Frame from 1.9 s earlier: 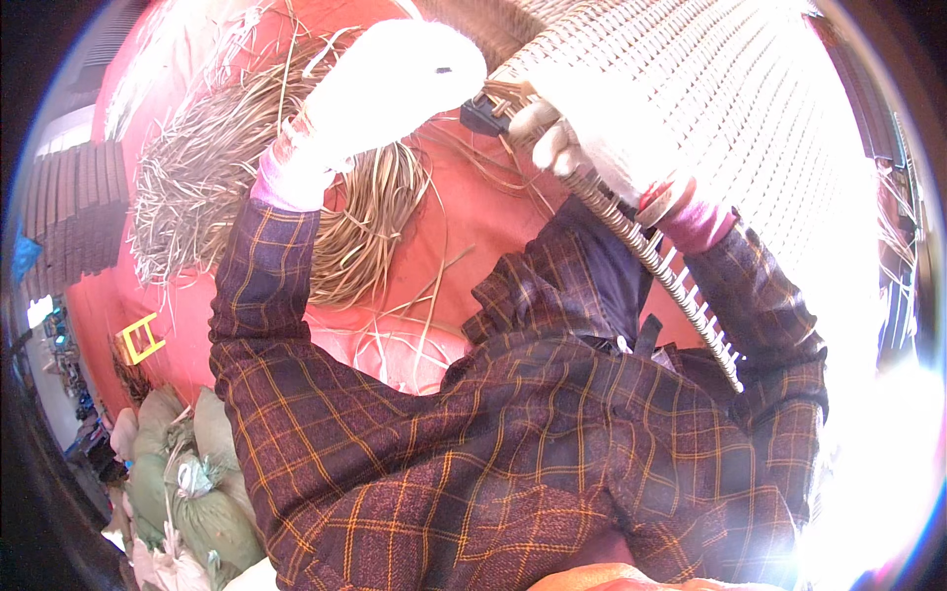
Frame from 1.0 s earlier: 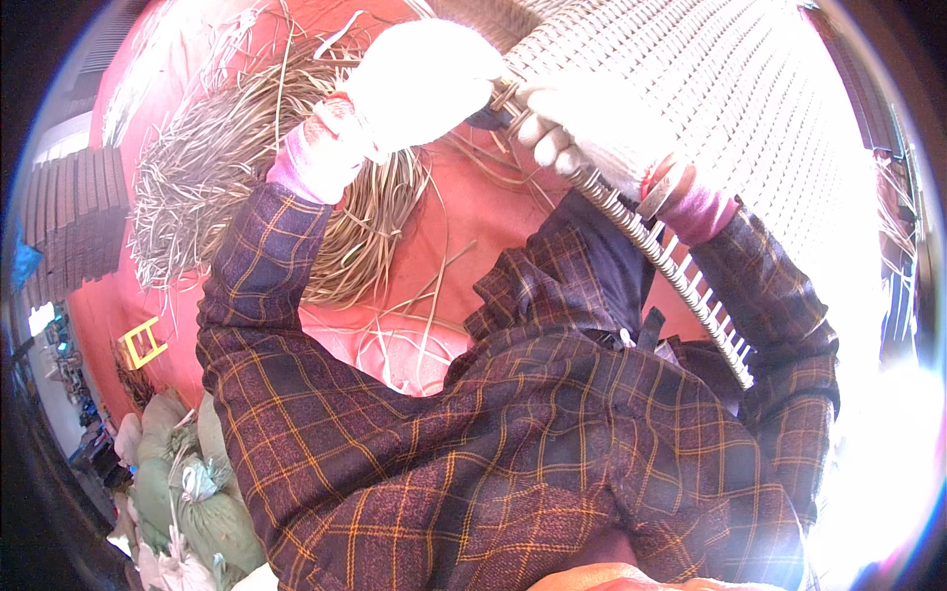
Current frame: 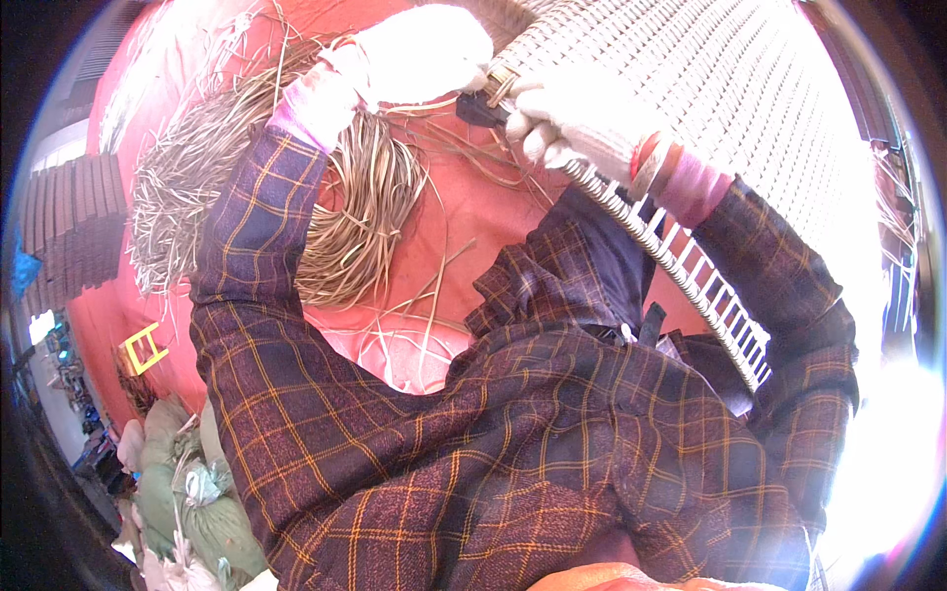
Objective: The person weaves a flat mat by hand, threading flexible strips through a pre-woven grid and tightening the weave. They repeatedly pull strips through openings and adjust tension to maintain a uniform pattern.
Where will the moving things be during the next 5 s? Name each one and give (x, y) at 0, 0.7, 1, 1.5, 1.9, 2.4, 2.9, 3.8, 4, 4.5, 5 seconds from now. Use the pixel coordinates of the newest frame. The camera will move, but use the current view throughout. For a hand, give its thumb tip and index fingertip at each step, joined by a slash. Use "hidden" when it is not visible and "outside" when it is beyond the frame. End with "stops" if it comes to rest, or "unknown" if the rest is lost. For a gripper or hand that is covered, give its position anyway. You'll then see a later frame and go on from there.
woven rattan mat panel: (718, 118) (713, 104) (717, 107) (719, 111) (716, 108) (710, 98) (708, 93) (717, 135) (719, 137) (720, 129) (723, 99)
left hand: (465, 86)/(458, 72) (470, 85)/(467, 76) (462, 58)/(456, 55) (460, 65)/(454, 59) (459, 88)/(463, 71) (463, 76)/(462, 74) (476, 72)/(477, 65) (483, 46)/(497, 45) (488, 55)/(490, 54) (473, 63)/(467, 60) (460, 57)/(457, 61)
right hand: (519, 99)/(508, 111) (507, 94)/(513, 107) (508, 92)/(522, 112) (515, 90)/(524, 102) (519, 82)/(522, 101) (515, 96)/(528, 106) (509, 96)/(523, 110) (559, 90)/(569, 116) (559, 89)/(566, 114) (544, 92)/(534, 96) (532, 93)/(519, 96)

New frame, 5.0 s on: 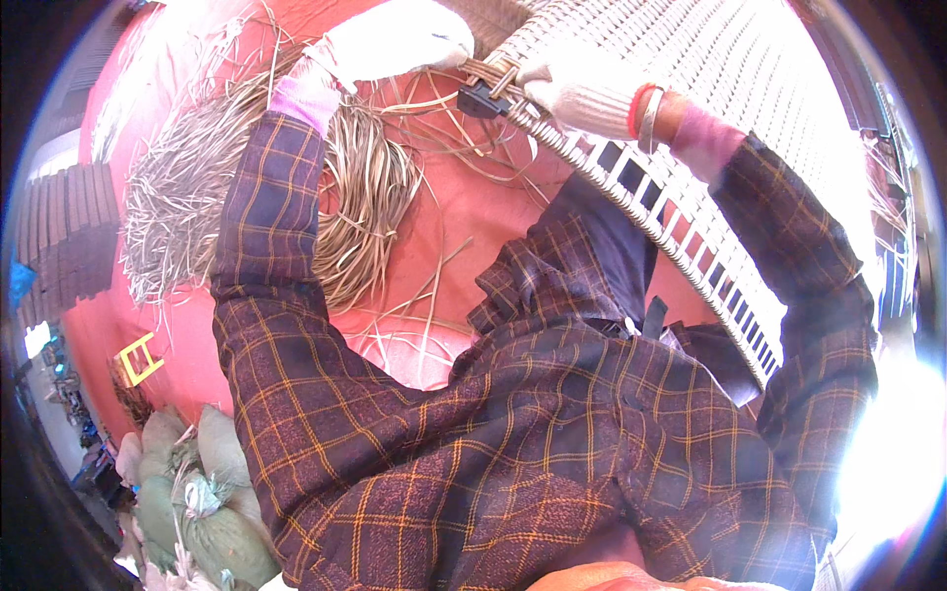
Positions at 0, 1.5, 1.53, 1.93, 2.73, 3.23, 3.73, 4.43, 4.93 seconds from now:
woven rattan mat panel: (718, 92) (716, 83) (716, 84) (723, 90) (714, 91) (717, 82) (711, 75) (712, 119) (716, 116)
left hand: (461, 52)/(458, 57) (476, 74)/(484, 60) (475, 71)/(481, 58) (492, 79)/(490, 63) (456, 73)/(461, 60) (460, 69)/(462, 61) (461, 66)/(460, 62) (462, 72)/(470, 61) (467, 73)/(476, 60)
right hand: (532, 88)/(518, 92) (513, 90)/(531, 100) (512, 89)/(530, 100) (517, 74)/(534, 92) (521, 80)/(519, 91) (531, 89)/(528, 100) (515, 78)/(520, 97) (521, 75)/(531, 93) (537, 94)/(550, 112)

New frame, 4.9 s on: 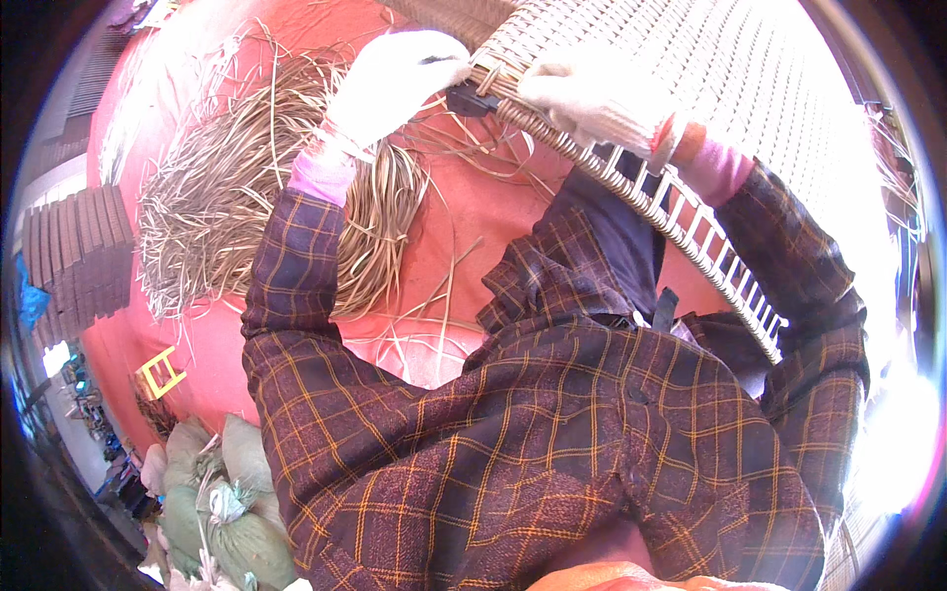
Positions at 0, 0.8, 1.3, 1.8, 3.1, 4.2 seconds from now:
woven rattan mat panel: (710, 96) (727, 109) (724, 118) (720, 117) (729, 128) (719, 119)
long flat weaving strips: (496, 77) (568, 105) (589, 119) (557, 93) (543, 91) (628, 144)
left hand: (454, 75)/(462, 62) (545, 120)/(567, 94) (552, 122)/(579, 98) (509, 91)/(525, 78) (522, 96)/(531, 85) (605, 146)/(624, 134)
right hand: (524, 90)/(541, 107) (589, 110)/(574, 120) (611, 136)/(604, 157) (589, 104)/(568, 107) (539, 106)/(539, 114) (642, 142)/(623, 143)

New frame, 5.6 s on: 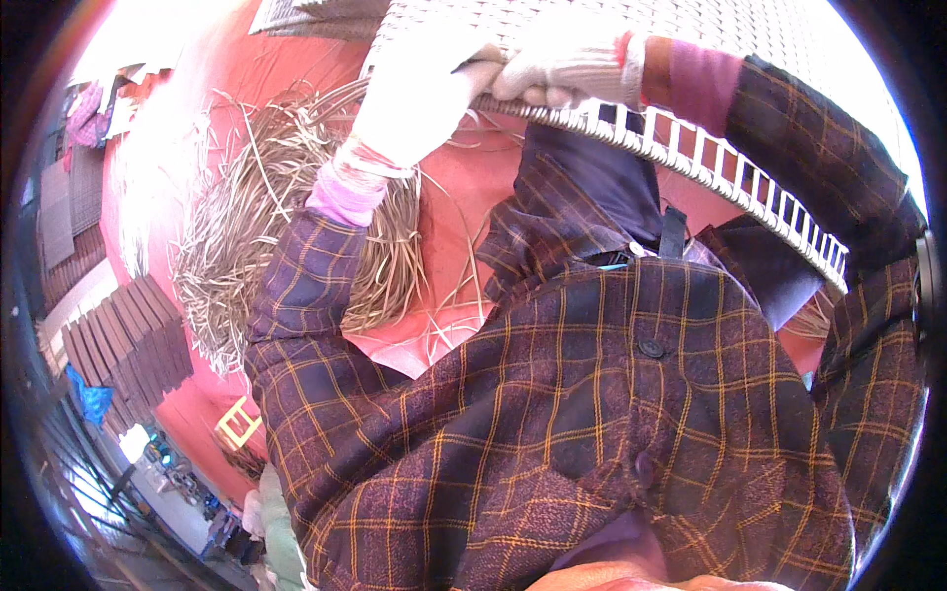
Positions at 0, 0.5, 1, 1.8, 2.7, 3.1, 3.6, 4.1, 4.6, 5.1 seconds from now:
woven rattan mat panel: (651, 22) (669, 33) (661, 42) (671, 46) (700, 58) (663, 41) outside (738, 7) (754, 16) (775, 85)
long flat weaving strips: (500, 65) (534, 72) (575, 87) (554, 78) (647, 101) (612, 119) (601, 100) (614, 95) (663, 111) (678, 103)
left hand: (486, 78)/(492, 64) (480, 72)/(498, 52) (531, 110)/(545, 85) (534, 96)/(540, 82) (598, 106)/(631, 93) (587, 115)/(595, 98) (600, 115)/(605, 93) (585, 101)/(590, 78) (615, 111)/(624, 95) (631, 108)/(652, 100)
right hand: (500, 89)/(515, 95) (577, 82)/(585, 83) (599, 96)/(583, 95) (566, 88)/(573, 105) (678, 117)/(660, 110) (623, 128)/(607, 123) (593, 112)/(583, 99) (646, 108)/(642, 113) (704, 123)/(700, 135) (707, 114)/(693, 115)

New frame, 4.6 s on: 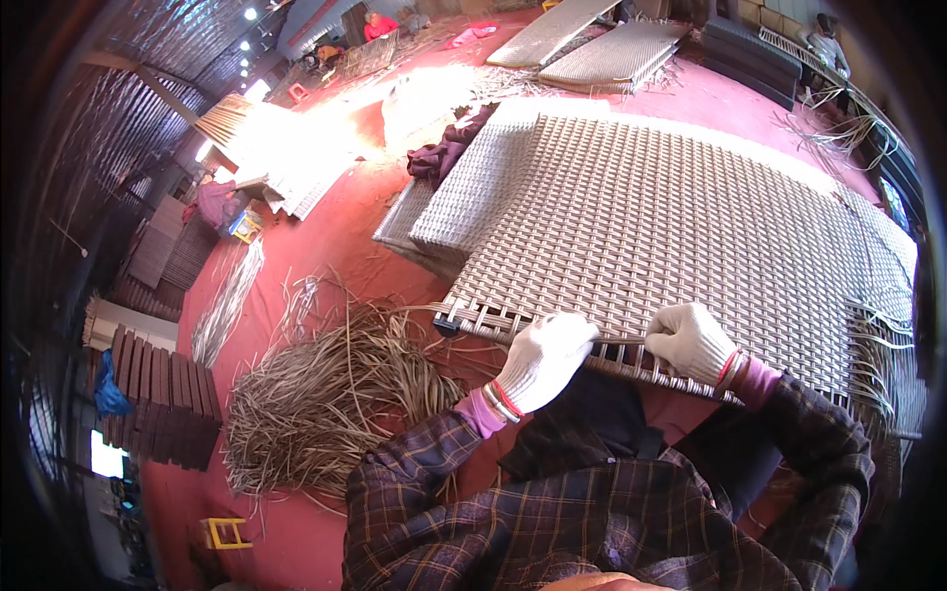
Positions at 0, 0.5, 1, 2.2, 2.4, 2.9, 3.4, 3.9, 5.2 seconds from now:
woven rattan mat panel: (681, 236) (699, 297) (690, 307) (656, 316) (650, 306) (615, 286) (615, 283) (628, 260) (602, 274)
long flat weaving strips: (621, 340) (629, 331) (627, 341) (644, 352) (636, 351) (645, 344) (709, 351) (635, 346) (674, 339)
left hand: (588, 346)/(593, 334) (597, 342)/(612, 334) (605, 348)/(614, 335) (582, 341)/(591, 325) (584, 356)/(582, 333) (580, 339)/(581, 316) (578, 340)/(580, 321) (580, 339)/(581, 318) (566, 341)/(551, 308)
right hand: (653, 341)/(652, 352) (645, 332)/(640, 337) (639, 366)/(628, 364) (671, 346)/(675, 351) (665, 348)/(678, 349) (701, 349)/(710, 346) (844, 329)/(842, 312) (669, 355)/(671, 347) (792, 332)/(793, 329)

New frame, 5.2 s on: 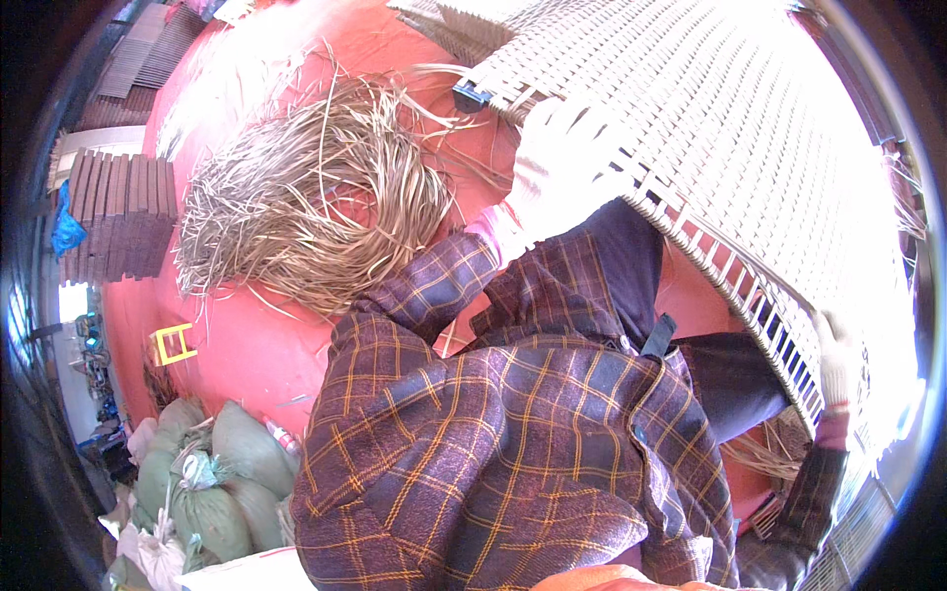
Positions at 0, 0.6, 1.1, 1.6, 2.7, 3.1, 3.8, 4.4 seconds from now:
woven rattan mat panel: (732, 133) (675, 104) (647, 90) (599, 82) (598, 71) stops
long flat weaving strips: (710, 236) (707, 237) (460, 66) (461, 61) (395, 73) (398, 53) (424, 47) (447, 38)
left hand: (627, 177)/(627, 132) (510, 124)/(509, 105) (418, 54)/(436, 53) (443, 76)/(460, 66) (285, 69)/(291, 71) (270, 19)/outside outside (458, 64)/(470, 58)
right hand: (819, 318)/(818, 315) (843, 328)/(843, 326) (651, 100)/(652, 95) (470, 60)/(472, 59) outside outside (382, 11)/(388, 18) outside

